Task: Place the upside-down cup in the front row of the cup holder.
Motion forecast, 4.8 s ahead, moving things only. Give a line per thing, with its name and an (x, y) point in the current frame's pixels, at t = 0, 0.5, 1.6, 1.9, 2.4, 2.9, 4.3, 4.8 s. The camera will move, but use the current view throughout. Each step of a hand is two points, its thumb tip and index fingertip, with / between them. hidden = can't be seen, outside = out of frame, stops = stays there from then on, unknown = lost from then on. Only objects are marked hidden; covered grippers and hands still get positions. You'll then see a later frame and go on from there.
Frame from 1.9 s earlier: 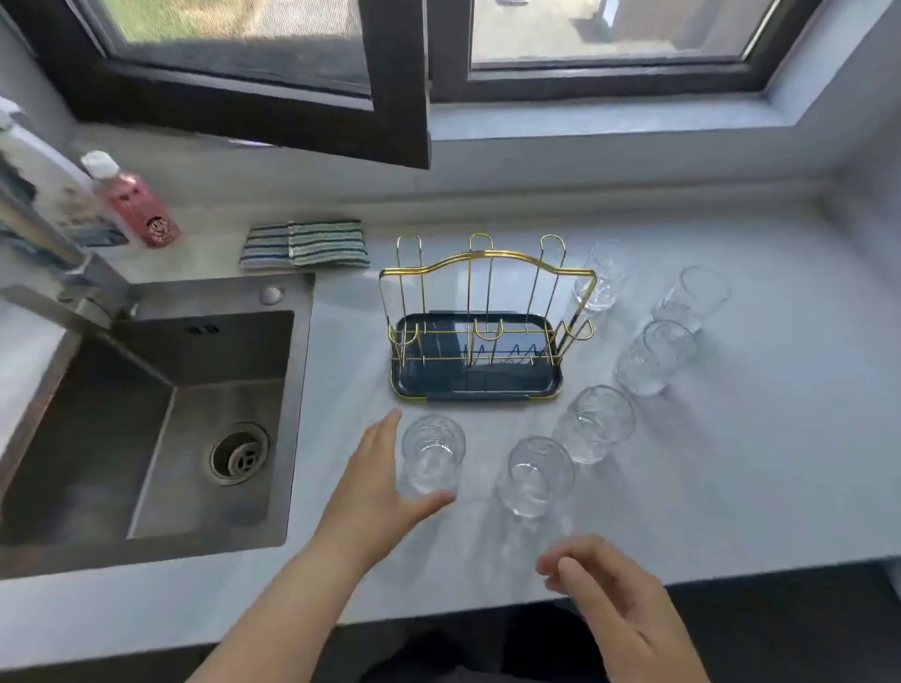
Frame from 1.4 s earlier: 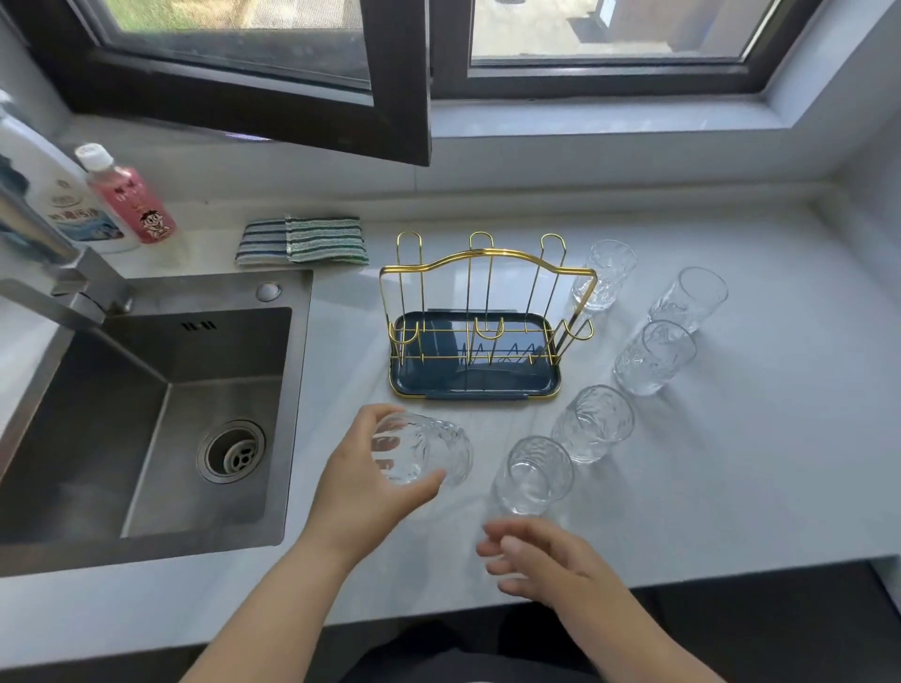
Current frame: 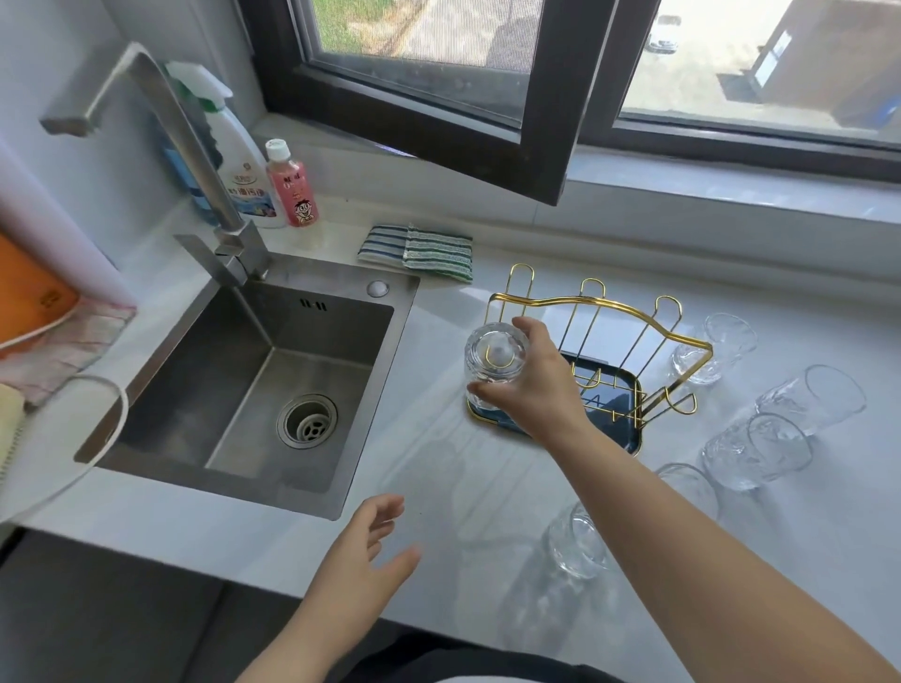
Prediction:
clear patterned glass cup: (579, 541) (579, 541) (628, 527) (644, 400) (580, 381) (571, 390) stops
clear patterned glass cup: (684, 493) (684, 493) (684, 493) (684, 493) (684, 493) (684, 493) (831, 525) (820, 413)
left hand: (420, 550)/(413, 503) (453, 544)/(450, 494) (654, 592)/(634, 488) (539, 520)/(519, 461) (510, 518)/(517, 489) (519, 526)/(528, 499) (806, 558)/(758, 474) (704, 545)/(663, 462)
right hand: (468, 387)/(509, 320) (488, 414)/(523, 333) (699, 523)/(624, 507) (632, 442)/(682, 358) (557, 410)/(593, 340) (549, 413)/(585, 346) (816, 529)/(753, 538) (749, 456)/(814, 365)

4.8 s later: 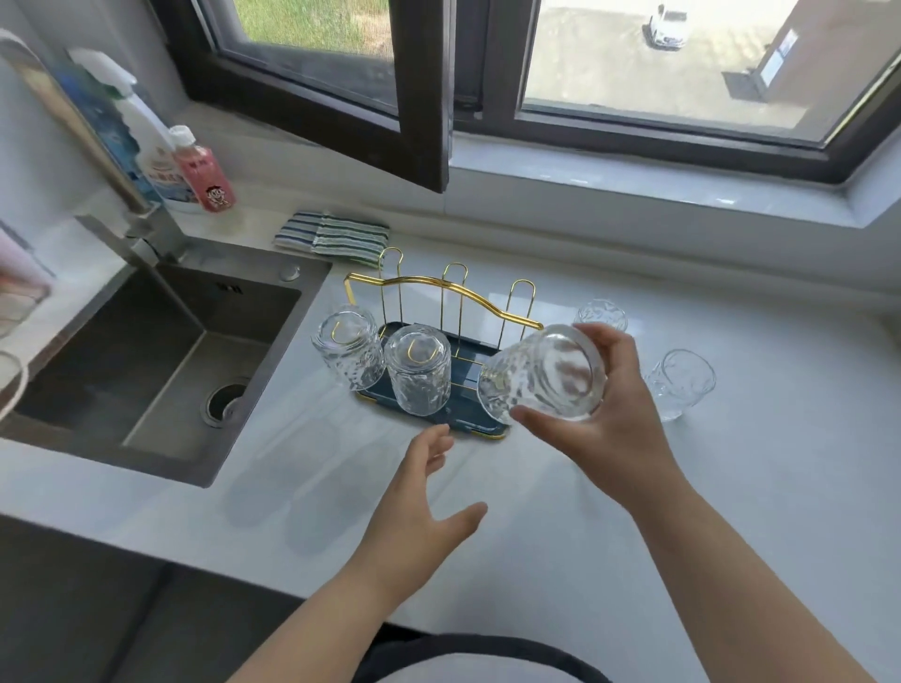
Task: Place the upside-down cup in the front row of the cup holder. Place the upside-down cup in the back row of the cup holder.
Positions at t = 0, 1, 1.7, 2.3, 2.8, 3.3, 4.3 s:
clear patterned glass cup: (542, 376) (503, 388) stops
clear patterned glass cup: (614, 428) (614, 428) (614, 428) (663, 434) (631, 346) (532, 260) (514, 304)
left hand: (489, 505)/(458, 428) (496, 506)/(483, 450) (646, 458)/(615, 377) (683, 469)/(664, 386) (521, 490)/(500, 410) (425, 485)/(420, 446) (457, 487)/(456, 462)
right hand: (509, 419)/(565, 335) (476, 421)/(514, 343) (705, 539)/(721, 511) (736, 454)/(668, 441) (627, 366)/(669, 288) (507, 290)/(545, 216) (496, 341)/(513, 264)

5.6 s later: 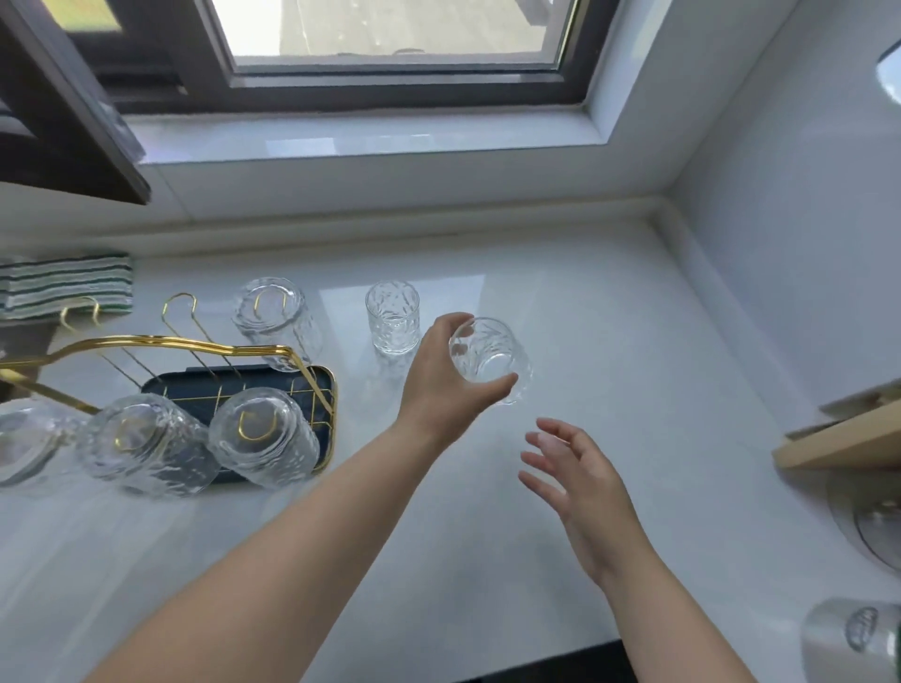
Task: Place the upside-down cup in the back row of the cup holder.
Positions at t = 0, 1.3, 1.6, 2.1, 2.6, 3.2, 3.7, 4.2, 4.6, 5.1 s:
clear patterned glass cup: (489, 358) (178, 309) (179, 318) stops
clear patterned glass cup: (393, 317) (393, 317) (393, 317) (393, 317) (392, 317) (386, 319) (206, 414) outside (45, 293) (76, 322)
left hand: (515, 375)/(476, 317) (110, 581)/(78, 541) (143, 571)/(112, 530) (224, 554)/(211, 518) (294, 559)/(292, 522) (297, 503)/(322, 487) (112, 390)/(270, 356) outside (78, 335)/(52, 251) (101, 362)/(92, 283)
right hand: (533, 438)/(532, 425) (184, 340)/(150, 270) (188, 357)/(156, 286) (314, 224)/(331, 201) (369, 349)/(415, 300) (355, 352)/(408, 281) (289, 487)/(283, 360) (165, 589)/(134, 535) (40, 611)/outside (45, 598)/outside

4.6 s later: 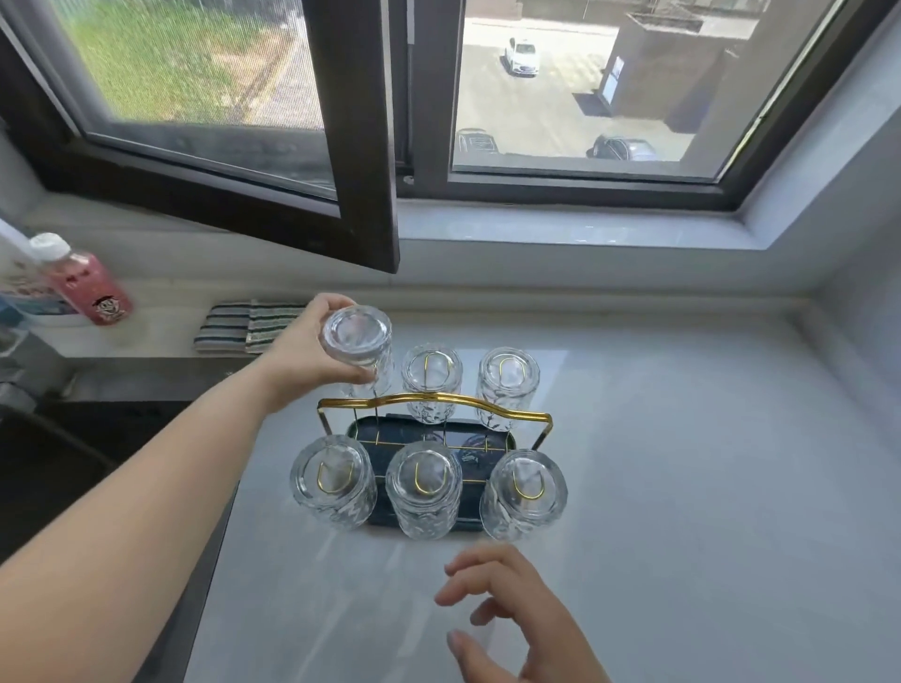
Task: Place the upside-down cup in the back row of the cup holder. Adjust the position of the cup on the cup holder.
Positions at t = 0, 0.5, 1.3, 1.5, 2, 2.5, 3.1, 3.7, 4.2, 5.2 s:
clear patterned glass cup: (358, 346) (360, 371) (361, 379) stops
left hand: (375, 384)/(361, 312) (373, 406)/(369, 338) (287, 420)/(270, 369) (329, 531)/(297, 434) (360, 522)/(330, 448) (371, 517)/(338, 416) (428, 511)/(412, 424) (434, 516)/(423, 421) (522, 512)/(519, 429) (499, 371)/(491, 326)
right hand: (443, 635)/(427, 606) (418, 623)/(397, 609) (376, 548)/(370, 494) (345, 503)/(351, 413) (336, 507)/(343, 417) (403, 527)/(393, 414) (405, 524)/(424, 412) (435, 532)/(441, 417) (515, 540)/(533, 438) (524, 399)/(535, 348)

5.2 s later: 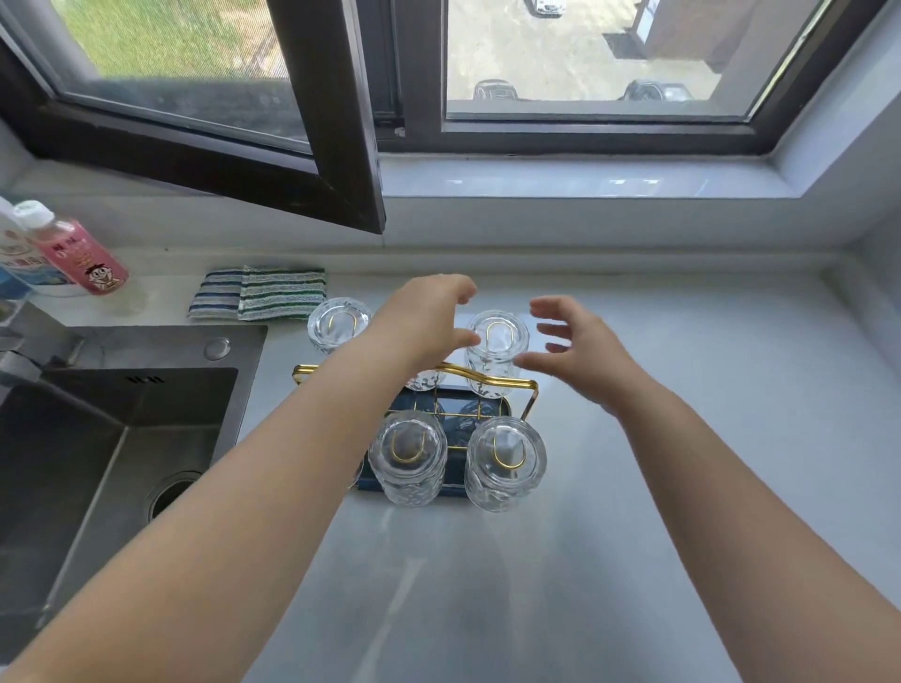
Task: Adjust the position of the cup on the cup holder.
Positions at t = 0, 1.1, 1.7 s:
clear patterned glass cup: (424, 372) (424, 372) (419, 340)
left hand: (482, 335)/(475, 287) (403, 360)/(409, 286) (409, 352)/(411, 310)
right hand: (511, 364)/(525, 310) (440, 353)/(438, 289) (423, 358)/(427, 304)

